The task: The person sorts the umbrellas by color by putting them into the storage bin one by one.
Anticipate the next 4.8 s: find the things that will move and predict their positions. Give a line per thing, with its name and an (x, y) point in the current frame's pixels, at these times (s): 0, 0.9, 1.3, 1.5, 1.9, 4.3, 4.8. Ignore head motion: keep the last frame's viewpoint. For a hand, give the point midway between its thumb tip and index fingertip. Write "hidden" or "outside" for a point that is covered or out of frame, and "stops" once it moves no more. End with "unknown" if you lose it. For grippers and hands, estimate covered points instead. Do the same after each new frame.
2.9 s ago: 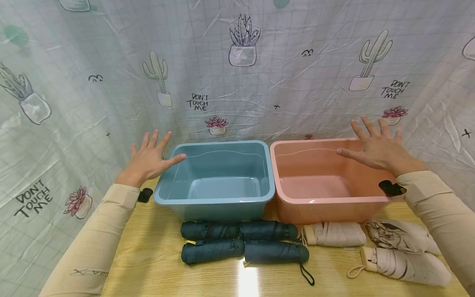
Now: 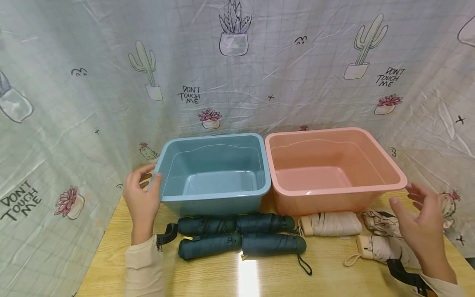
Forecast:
beige folded umbrella: (386, 223) (386, 223) (387, 222) (386, 221) (383, 221) hidden (434, 199)
right hand: (402, 191) (397, 215) (393, 217) (390, 218) (387, 218) unknown

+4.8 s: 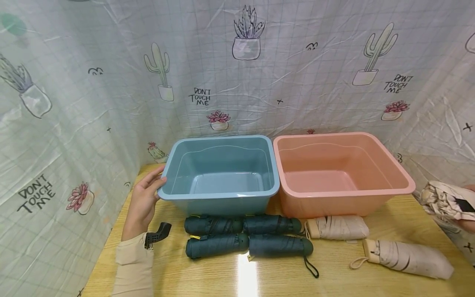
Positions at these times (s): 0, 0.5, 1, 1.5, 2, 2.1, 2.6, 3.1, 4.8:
beige folded umbrella: (451, 203) (420, 185) (396, 171) (365, 162) (345, 155) (342, 155) (323, 152) (310, 158) hidden

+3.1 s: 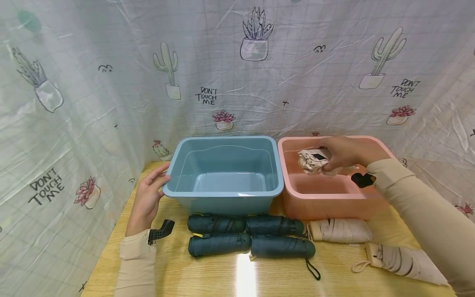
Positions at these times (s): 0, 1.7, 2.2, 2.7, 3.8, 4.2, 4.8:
beige folded umbrella: (315, 160) hidden (311, 181) stops

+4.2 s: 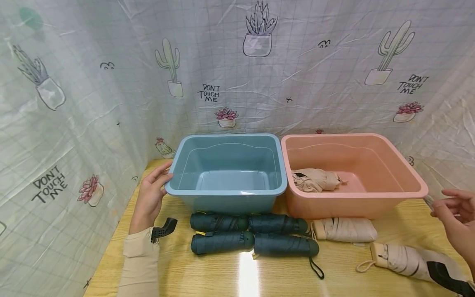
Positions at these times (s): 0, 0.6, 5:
right hand: (440, 197) (408, 241) unknown

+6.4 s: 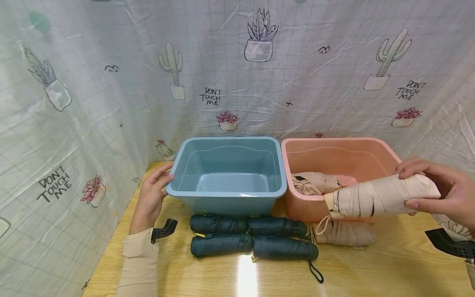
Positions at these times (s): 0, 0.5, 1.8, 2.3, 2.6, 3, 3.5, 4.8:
beige folded umbrella: (381, 196) (372, 171) (338, 151) (327, 153) (322, 155) (317, 158) (314, 162) (321, 169)
right hand: (402, 189) (392, 163) (347, 141) (332, 143) (325, 146) (319, 148) (319, 153) (334, 160)

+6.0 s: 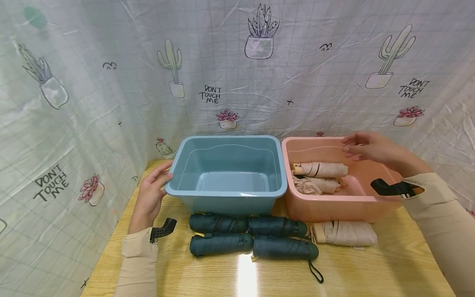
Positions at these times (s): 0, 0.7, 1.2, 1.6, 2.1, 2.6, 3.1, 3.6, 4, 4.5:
right hand: (341, 145) (379, 161) (407, 191) (401, 217) (381, 230) (366, 228) (363, 228) (360, 233) stops

